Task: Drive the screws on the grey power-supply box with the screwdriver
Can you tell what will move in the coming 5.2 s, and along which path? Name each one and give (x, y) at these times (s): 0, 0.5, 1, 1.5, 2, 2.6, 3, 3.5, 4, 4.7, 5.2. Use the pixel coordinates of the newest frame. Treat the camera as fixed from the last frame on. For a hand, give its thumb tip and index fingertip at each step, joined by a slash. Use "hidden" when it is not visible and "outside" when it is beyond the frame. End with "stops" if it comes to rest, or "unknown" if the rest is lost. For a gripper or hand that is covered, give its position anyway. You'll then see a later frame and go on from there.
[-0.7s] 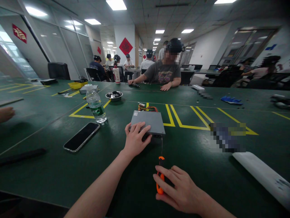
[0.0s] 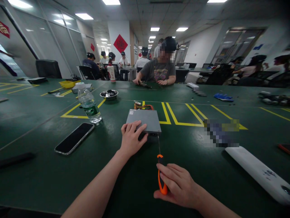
orange and black screwdriver: (161, 165) (161, 165) (161, 166) (159, 165) (159, 165) (157, 168) (154, 165) (150, 164) stops
right hand: (157, 195)/(159, 179) (157, 194)/(158, 178) (158, 190)/(157, 179) (156, 193)/(157, 178) (157, 193)/(157, 177) (157, 193)/(157, 182) (155, 188)/(154, 176) (150, 192)/(145, 176) (152, 196)/(151, 176) (151, 192)/(151, 182) (149, 193)/(150, 181)

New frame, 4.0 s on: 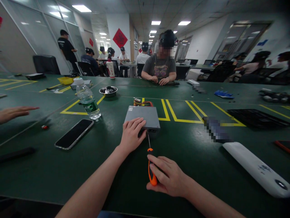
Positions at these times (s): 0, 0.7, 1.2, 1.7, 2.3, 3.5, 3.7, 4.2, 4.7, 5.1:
right hand: (149, 188)/(149, 170) (149, 185)/(149, 175) (147, 186)/(148, 175) (148, 186)/(147, 175) (149, 185)/(150, 175) (149, 187)/(146, 172) (150, 182)/(146, 174) (150, 181)/(147, 175) (151, 186)/(147, 173) (150, 184)/(144, 172)

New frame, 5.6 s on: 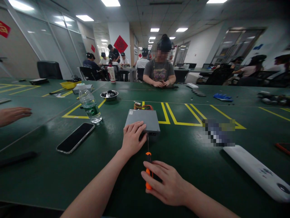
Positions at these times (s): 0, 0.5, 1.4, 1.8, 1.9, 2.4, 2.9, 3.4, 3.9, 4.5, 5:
orange and black screwdriver: (149, 162) (148, 162) (149, 162) (149, 162) (149, 162) (148, 162) (151, 162) (162, 162) (162, 162) (166, 161) (165, 162)
right hand: (149, 189)/(144, 176) (149, 190)/(145, 176) (149, 190)/(144, 177) (149, 191)/(145, 176) (149, 190)/(143, 177) (149, 189)/(144, 177) (151, 187)/(150, 178) (163, 185)/(162, 176) (163, 184)/(163, 176) (167, 180)/(167, 173) (167, 182)/(165, 175)

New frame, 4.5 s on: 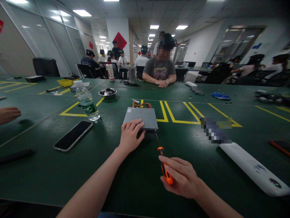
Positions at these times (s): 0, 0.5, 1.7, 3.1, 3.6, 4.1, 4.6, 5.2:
orange and black screwdriver: (163, 157) (162, 158) (165, 157) (153, 159) stops
right hand: (164, 176)/(163, 169) (163, 178)/(162, 171) (168, 173)/(166, 167) (150, 184)/(150, 174) (149, 186)/(148, 172) (149, 183)/(147, 174) (149, 184)/(148, 174) (150, 183)/(153, 178)

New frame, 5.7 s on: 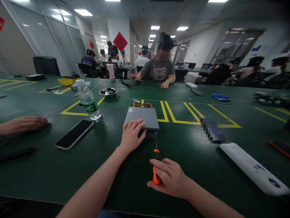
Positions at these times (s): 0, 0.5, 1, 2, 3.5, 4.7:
orange and black screwdriver: (156, 159) (155, 159) (153, 158) (155, 161) (146, 158) (148, 158)
right hand: (150, 185)/(153, 173) (151, 184)/(154, 173) (149, 185)/(150, 170) (153, 185)/(149, 173) (147, 180)/(139, 172) (144, 182)/(143, 173)

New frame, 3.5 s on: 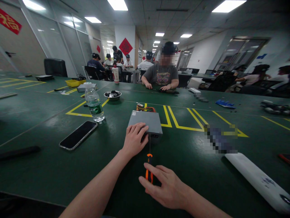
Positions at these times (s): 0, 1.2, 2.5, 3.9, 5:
right hand: (150, 187)/(142, 178) (147, 189)/(147, 180) (146, 192)/(143, 176) stops

